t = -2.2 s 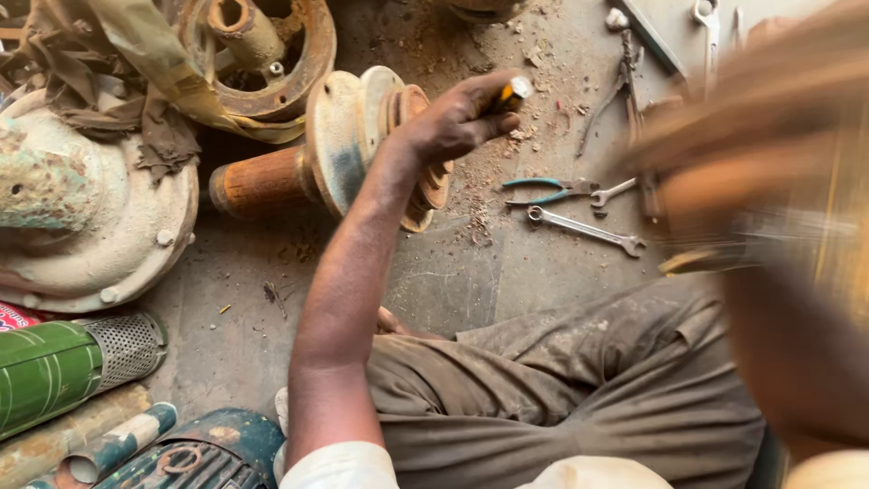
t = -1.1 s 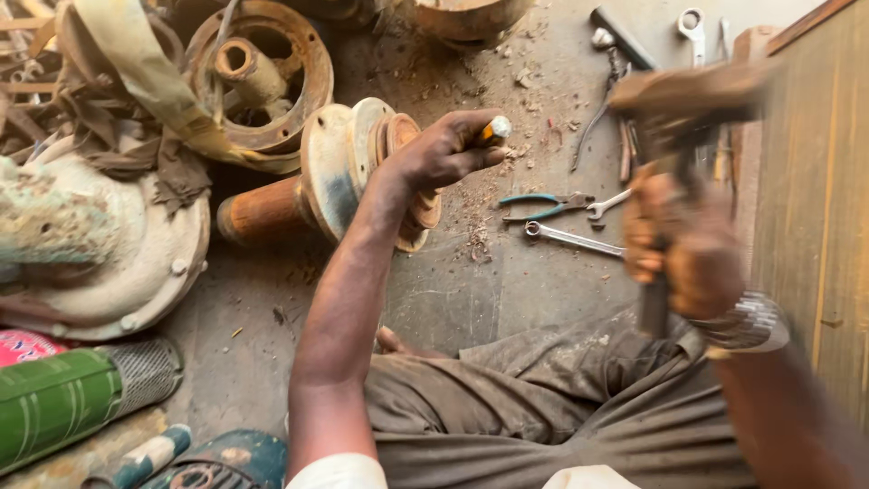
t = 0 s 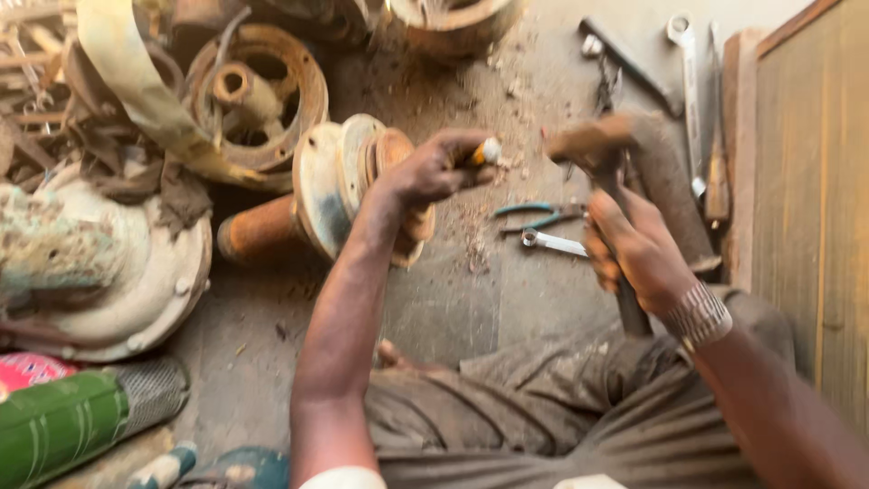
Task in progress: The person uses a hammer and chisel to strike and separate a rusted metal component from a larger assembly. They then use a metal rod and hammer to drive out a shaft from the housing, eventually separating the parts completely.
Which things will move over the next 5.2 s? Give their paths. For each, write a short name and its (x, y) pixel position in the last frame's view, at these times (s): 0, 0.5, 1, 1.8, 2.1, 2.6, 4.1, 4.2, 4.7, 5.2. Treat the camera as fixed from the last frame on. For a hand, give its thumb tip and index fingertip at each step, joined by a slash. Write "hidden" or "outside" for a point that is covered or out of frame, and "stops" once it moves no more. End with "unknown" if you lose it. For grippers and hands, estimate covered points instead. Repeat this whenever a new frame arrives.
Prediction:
short steel-handled hammer: (606, 183) (565, 195) (624, 187) (562, 205) (571, 199) (581, 199) stops
yellow chisel: (474, 159) (465, 149) (470, 166) (346, 138) (294, 150) (269, 172) (279, 184) (278, 172) (272, 150) (266, 146)
left hand: (495, 178)/(493, 176) (495, 174)/(497, 160) (495, 181)/(503, 166) (383, 120)/(386, 112) (316, 130)/(314, 132) (283, 146)/(277, 157) (294, 152)/(290, 165) (293, 139)/(291, 153) (292, 130)/(270, 132) (283, 115)/(277, 119)
right hand: (597, 204)/(594, 229) (548, 211)/(546, 232) (568, 215)/(541, 201) (557, 225)/(570, 210) (571, 219)/(582, 195) (402, 182)/(440, 159) (399, 212)/(409, 161) (402, 217)/(408, 161) (403, 209)/(421, 151) (490, 229)/(497, 185)

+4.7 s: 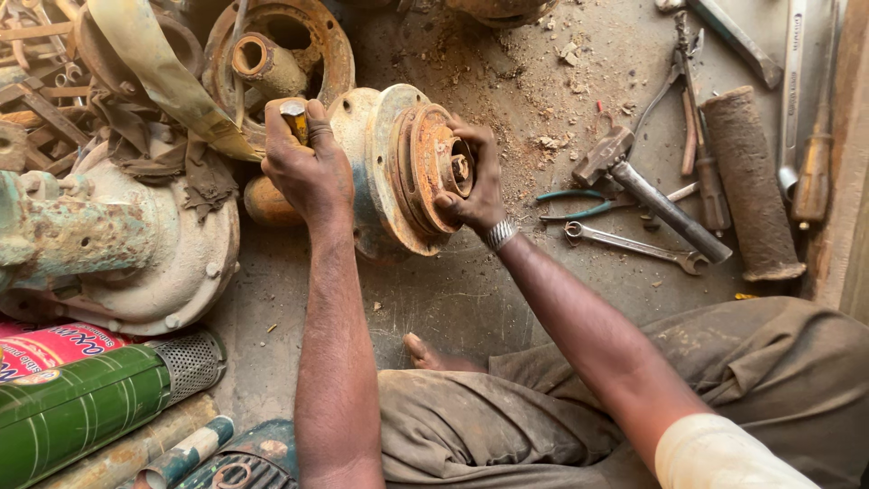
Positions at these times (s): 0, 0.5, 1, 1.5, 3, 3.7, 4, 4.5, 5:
short steel-handled hammer: (638, 186) (638, 186) (635, 185) (635, 181) (614, 175) (632, 185) (641, 224) outside (642, 194)
yellow chisel: (296, 128) (287, 130) (393, 161) (479, 147) (499, 138) (477, 99) (468, 93) (500, 107) (466, 89)
rusty pump assembly with impeller: (369, 173) (369, 171) (353, 157) stops
left hand: (317, 106)/(294, 107) (303, 95)/(298, 98) (454, 153)/(461, 158) (540, 177)/(564, 181) (538, 146)/(514, 137) (523, 105)/(502, 109) (508, 95)/(490, 101) (544, 122)/(520, 115) (515, 86)/(492, 95)
right hand: (435, 193)/(457, 126) (529, 214)/(540, 164) (599, 212)/(620, 162) (612, 201)/(622, 158) (602, 170)/(613, 144) (603, 173)/(605, 141) (611, 208)/(603, 157) outside (613, 187)/(607, 153)

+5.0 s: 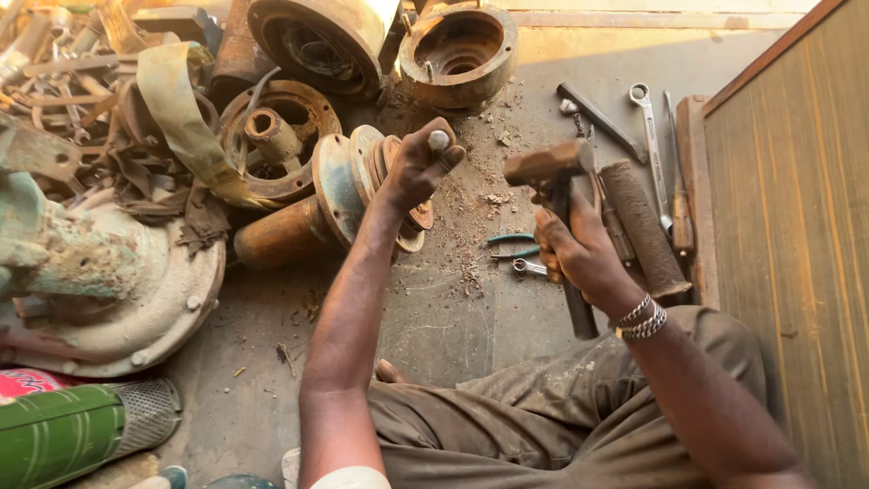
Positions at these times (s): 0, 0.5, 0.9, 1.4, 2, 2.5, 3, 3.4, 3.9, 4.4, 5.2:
short steel-handled hammer: (561, 211) (578, 213) (729, 184) (675, 172) (589, 154) (568, 192) (555, 243) (570, 221) stops
yellow chisel: (432, 152) (440, 162) (442, 161) (450, 164) (448, 154) (449, 170) (369, 122) (327, 154) (334, 160) (336, 163) (343, 162)
left hand: (467, 151)/(451, 158) (473, 161)/(451, 166) (473, 164)/(455, 169) (483, 171)/(465, 169) (484, 166)/(469, 161) (483, 178)/(475, 174) (416, 126)/(414, 120) (343, 129)/(343, 135) (354, 133)/(346, 147) (344, 138)/(343, 158) (365, 138)/(354, 144)
right hand: (543, 217)/(537, 196) (561, 224)/(553, 204) (712, 231)/(706, 160) (677, 202)/(645, 159) (589, 177)/(566, 162) (554, 211)/(545, 192) (540, 246)/(544, 232) (532, 221)/(539, 204) (418, 188)/(421, 195) (413, 189)/(417, 176) (645, 139)/(656, 140)

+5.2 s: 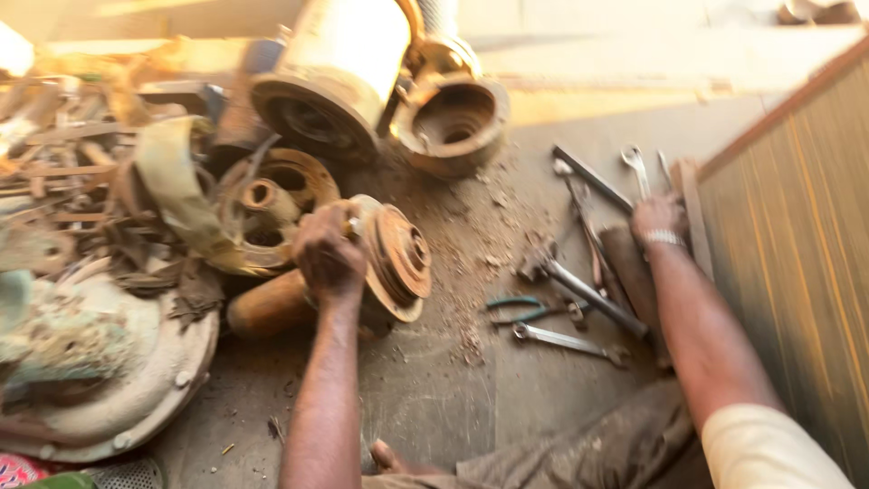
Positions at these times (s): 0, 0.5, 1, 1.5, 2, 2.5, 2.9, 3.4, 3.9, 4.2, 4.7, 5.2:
short steel-handled hammer: (568, 281) (568, 281) (568, 281) (568, 281) (568, 281) (568, 281) (568, 281) (562, 278) (548, 241) (530, 256) stops
yellow chisel: (339, 231) (338, 228) (334, 227) (340, 224) (344, 219) (334, 224) (328, 241) (385, 180) (431, 198) (436, 199) stops
large silver ring wrench: (649, 204) (656, 150) (511, 300) (497, 266) (490, 306) (579, 263) (574, 257) (560, 257) stops
left hand: (361, 208)/(351, 212) (367, 201)/(358, 208) (360, 195)/(358, 205) (373, 188)/(368, 202) (372, 183)/(366, 196) (364, 191)/(358, 204) (345, 207)/(343, 221) (413, 163)/(398, 132) (444, 178)/(443, 167) (464, 193)/(450, 169) (465, 196)/(452, 170) (457, 204)/(464, 153)
right hand: (640, 195)/(651, 196) (638, 134)/(634, 131) (486, 277)/(488, 283) (465, 258)/(479, 265) (484, 293)/(482, 258) (574, 246)/(571, 225) (546, 273)/(545, 246) (547, 289)/(545, 248) (543, 252)/(540, 245) (526, 265)/(521, 261) (518, 269)/(515, 258) (515, 262)/(533, 224)

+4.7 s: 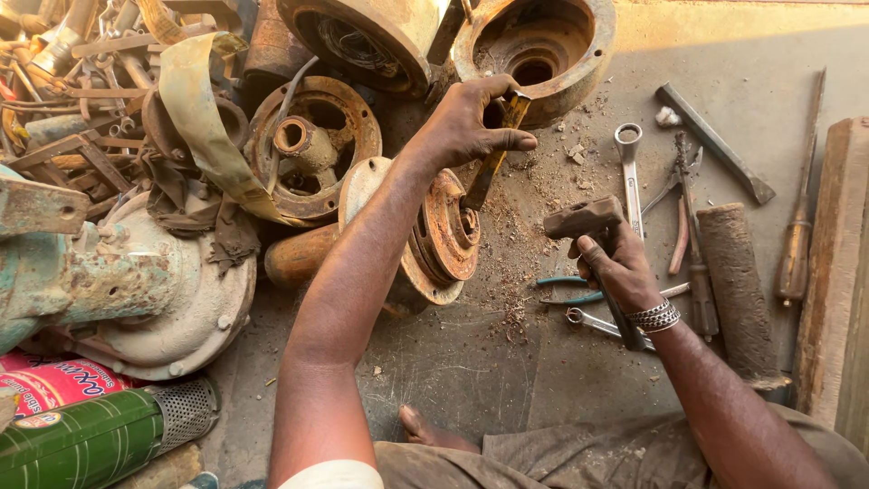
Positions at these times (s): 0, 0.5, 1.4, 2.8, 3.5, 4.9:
short steel-handled hammer: (597, 250) (605, 253) (574, 73) (674, 88) (670, 100) (661, 195)
yellow chisel: (497, 149) (498, 151) (508, 178) (509, 202) (511, 221) (512, 251)
left hand: (531, 149)/(520, 111) (520, 157)/(538, 90) (540, 169)/(522, 130) (536, 199)/(521, 188) (533, 220)/(528, 206) (536, 250)/(541, 225)
right hand: (583, 239)/(582, 223) (581, 231)/(612, 185) (570, 83)/(571, 10) (656, 56)/(679, 36) (645, 83)/(648, 72) (630, 189)/(677, 117)

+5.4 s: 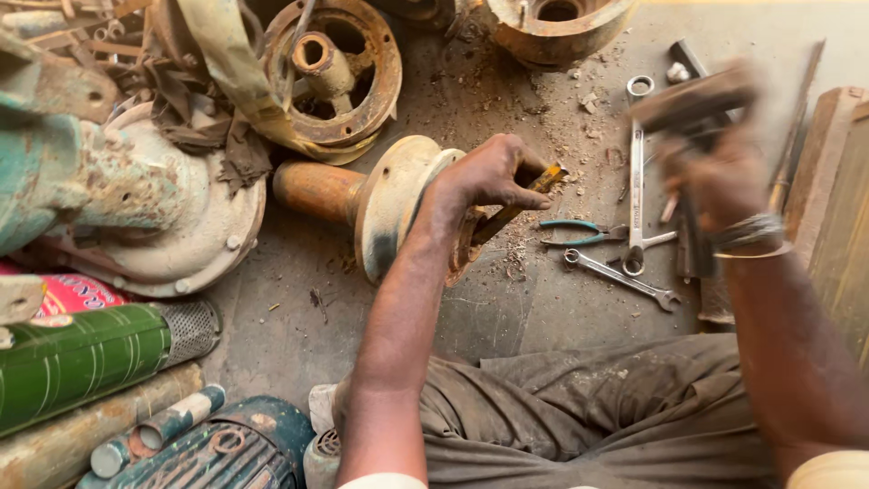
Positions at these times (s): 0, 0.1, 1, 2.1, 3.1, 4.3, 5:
short steel-handled hammer: (693, 143) (777, 119) (654, 226) (643, 223) (648, 215) (644, 216) (662, 179)
yellow chisel: (519, 204) (523, 195) (331, 157) (379, 169) (436, 108) (501, 82) (514, 102)
rusty pump assembly with impeller: (380, 206) (380, 206) (380, 206) (400, 184) (385, 176) stops
left hand: (544, 205)/(549, 188) (547, 199)/(554, 178) (363, 142)/(338, 138) (409, 153)/(395, 182) (456, 116)/(462, 92) (526, 76)/(531, 38) (538, 110)/(537, 87)
right hand: (670, 137)/(724, 66) (733, 103)/(839, 40) (636, 217)/(633, 182) (444, 173)/(464, 125) (639, 221)/(638, 184) (643, 218)/(636, 197) (644, 174)/(636, 137)

